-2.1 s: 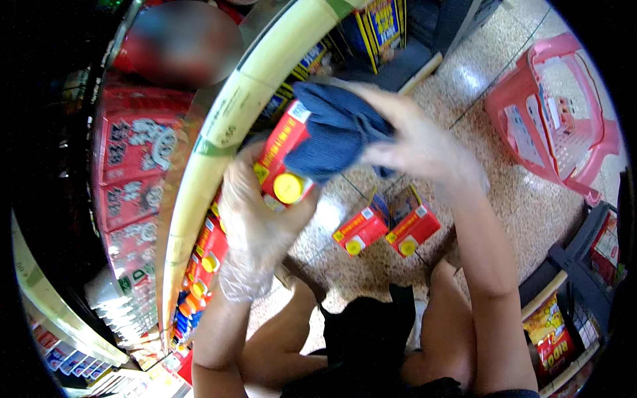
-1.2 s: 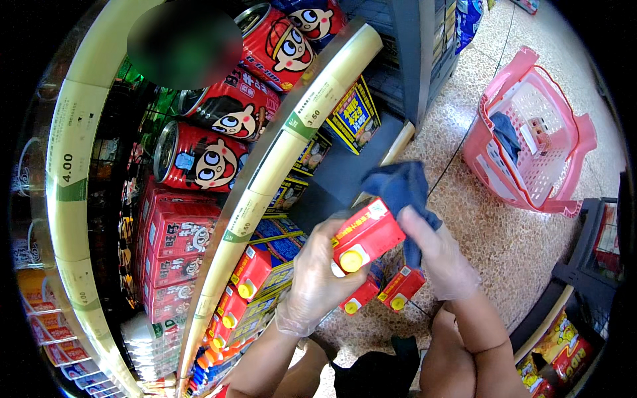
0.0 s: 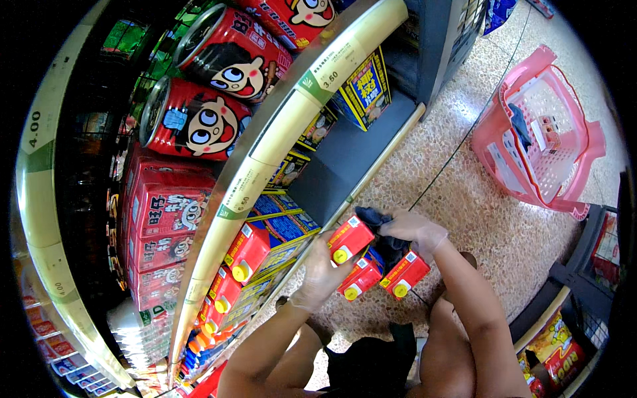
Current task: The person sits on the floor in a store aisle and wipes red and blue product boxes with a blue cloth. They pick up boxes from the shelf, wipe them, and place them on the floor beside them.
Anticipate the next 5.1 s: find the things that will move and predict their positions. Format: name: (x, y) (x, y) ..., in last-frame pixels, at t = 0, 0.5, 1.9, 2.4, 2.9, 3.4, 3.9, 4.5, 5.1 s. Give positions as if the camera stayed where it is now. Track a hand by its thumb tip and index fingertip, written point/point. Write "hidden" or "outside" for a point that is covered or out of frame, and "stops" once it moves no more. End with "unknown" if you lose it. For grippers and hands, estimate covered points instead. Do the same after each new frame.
dark blue cloth: (383, 231) (377, 241) (382, 236) (395, 268) (267, 248) (294, 266) (325, 253) (352, 230) (350, 232)
red-topped drink carton with yellow cap: (349, 241) (339, 249) (348, 261) (370, 285) (352, 295) stops
red-topped drink carton with yellow cap: (267, 245) (267, 245) (267, 245) (267, 245) (258, 264) (277, 267) (307, 258) (326, 316) (322, 292)
left hand: (346, 257)/(332, 232) (328, 250)/(330, 247) (342, 249)/(354, 251) (364, 268)/(370, 264) (275, 294)/(244, 268) (281, 285)/(231, 264) (308, 278)/(278, 247) (324, 353)/(295, 322) (327, 305)/(300, 283)
right hand: (380, 233)/(377, 230) (370, 253)/(370, 243) (392, 248)/(397, 250) (399, 274)/(397, 263) (287, 259)/(251, 229) (271, 325)/(253, 290) (322, 245)/(311, 224) (371, 222)/(342, 223) (345, 210)/(341, 202)

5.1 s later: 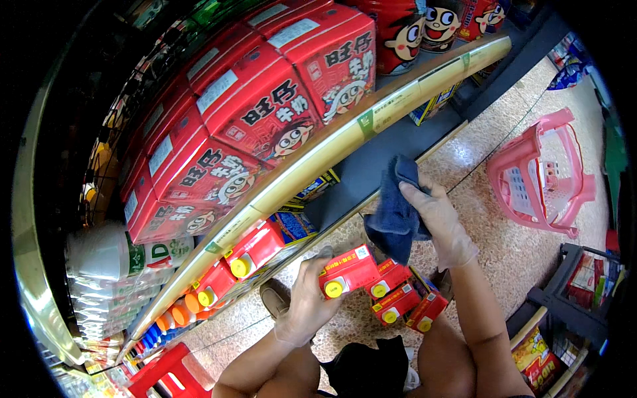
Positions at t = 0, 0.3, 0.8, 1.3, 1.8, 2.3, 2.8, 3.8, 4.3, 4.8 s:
dark blue cloth: (395, 211) (341, 196) (342, 205) (362, 244) (348, 227) (370, 206) (429, 190) (413, 227) stops
red-topped drink carton with yellow cap: hidden hidden hidden (344, 229) (325, 206) (336, 229) (399, 241) (391, 248) (383, 243) (384, 242)
left hand: (347, 289)/(328, 259) (355, 281)/(338, 253) (342, 256)/(332, 219) (329, 262)/(312, 200) (327, 258)/(315, 215) (348, 246)/(325, 201) (408, 277)/(391, 222) (387, 255)/(414, 231) (381, 251)/(407, 223) (378, 249)/(404, 223)
right hand: (398, 187)/(390, 180) (330, 192)/(322, 146) (312, 185)/(309, 148) (367, 233)/(340, 192) (341, 266)/(314, 236) (387, 219)/(383, 173) (439, 186)/(417, 181) (415, 224)/(411, 215) stops

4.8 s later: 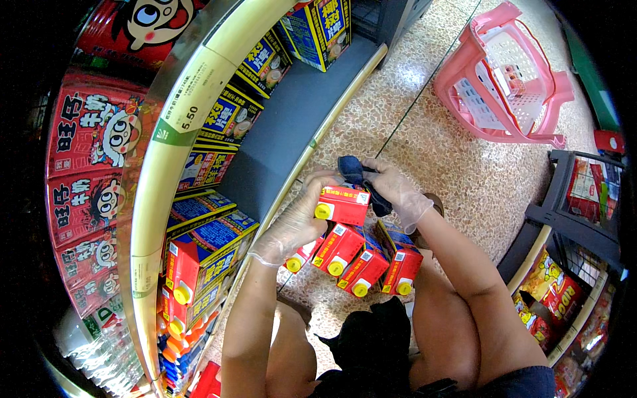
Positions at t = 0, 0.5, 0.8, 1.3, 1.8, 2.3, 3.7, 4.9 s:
dark blue cloth: (360, 179) (362, 180) (363, 180) (363, 180) (363, 180) (354, 181) (361, 190) (349, 192)
left hand: (324, 221)/(341, 185) (330, 223)/(343, 184) (328, 223)/(343, 185) (329, 224)/(344, 185) (332, 225)/(342, 185) (327, 225)/(330, 184) (303, 272)/(282, 231) (316, 280)/(291, 245)

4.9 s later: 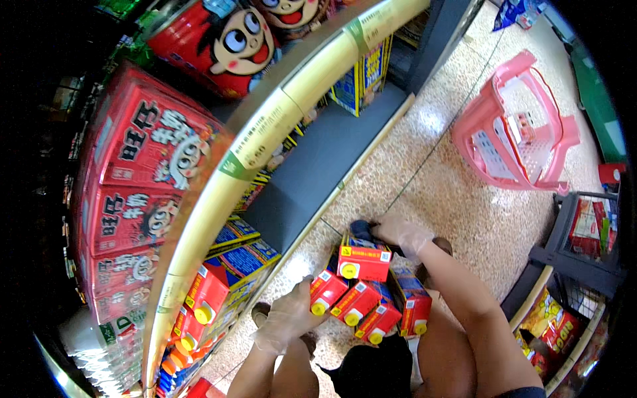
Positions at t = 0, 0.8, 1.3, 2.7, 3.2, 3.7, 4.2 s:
dark blue cloth: (364, 232) (389, 91) (410, 147) (419, 178) (422, 207) (393, 197) (377, 212)
red-topped drink carton with yellow cap: (361, 82) (358, 81) (375, 120) (398, 224) (402, 233) (402, 240) (397, 250)
left hand: (328, 312)/(307, 278) (371, 101)/(334, 68) (384, 127)/(359, 83) (438, 254)/(407, 226) (405, 256)/(400, 224) (423, 260)/(409, 238) (420, 265)/(406, 248)
right hand: (371, 231)/(370, 226) (401, 85)/(392, 52) (423, 143)/(416, 107) (417, 172)/(412, 175) (421, 203)/(412, 200) (395, 203)/(389, 208) (388, 223)/(388, 219)

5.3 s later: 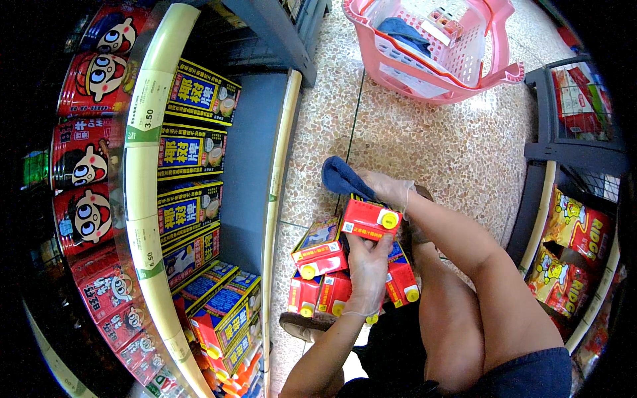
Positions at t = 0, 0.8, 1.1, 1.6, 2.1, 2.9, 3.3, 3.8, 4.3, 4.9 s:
dark blue cloth: (344, 179) (347, 177) (345, 177) (378, 185) (260, 124) (285, 134) (304, 135) (352, 117) (359, 72) (416, 173)
red-topped drink carton with yellow cap: (202, 95) (202, 95) (202, 95) (202, 95) (202, 95) (235, 100) (256, 107) (280, 108) (296, 111) (356, 130)
left hand: (389, 233)/(370, 219) (388, 233)/(370, 218) (387, 233)/(369, 218) (391, 236)/(373, 221) (238, 148)/(210, 134) (267, 153)/(203, 139) (261, 130)/(229, 109) (297, 144)/(267, 107) (339, 128)/(309, 87) (378, 170)/(317, 115)
right hand: (350, 193)/(342, 185) (349, 193)/(343, 184) (347, 193)/(342, 185) (376, 192)/(372, 189) (259, 108)/(240, 80) (270, 107)/(254, 59) (293, 114)/(275, 71) (355, 96)/(346, 77) (367, 60)/(353, 42) (403, 139)/(386, 131)

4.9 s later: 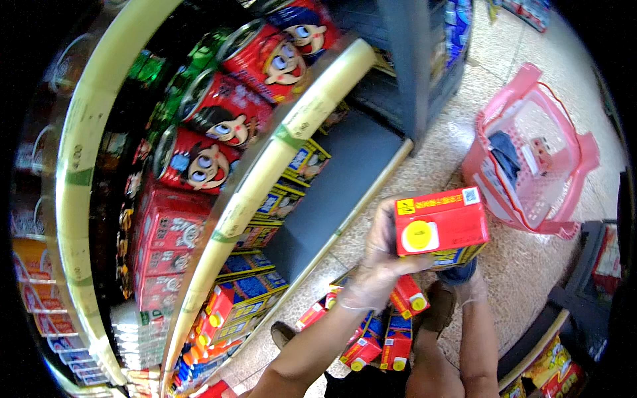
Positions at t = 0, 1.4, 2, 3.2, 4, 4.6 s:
dark blue cloth: (458, 272) (451, 246) (415, 242) (420, 247) stops
red-topped drink carton with yellow cap: (440, 229) (427, 249) (416, 258) (416, 258) (416, 258) hidden
red-topped drink carton with yellow cap: (334, 117) (334, 117) (334, 117) hidden (364, 204) (365, 250)
red-topped drink carton with yellow cap: hidden hidden hidden hidden (308, 179) (324, 193)
left hand: (438, 265)/(419, 200) (419, 271)/(408, 240) (392, 259)/(379, 226) (302, 166)/(277, 141) (338, 220)/(330, 183) (348, 267)/(350, 236)
right hand: (463, 241)/(453, 226) (451, 260)/(456, 247) (432, 271)/(421, 245) (285, 139)/(285, 123) (300, 159)/(306, 141) (325, 200)/(323, 198)

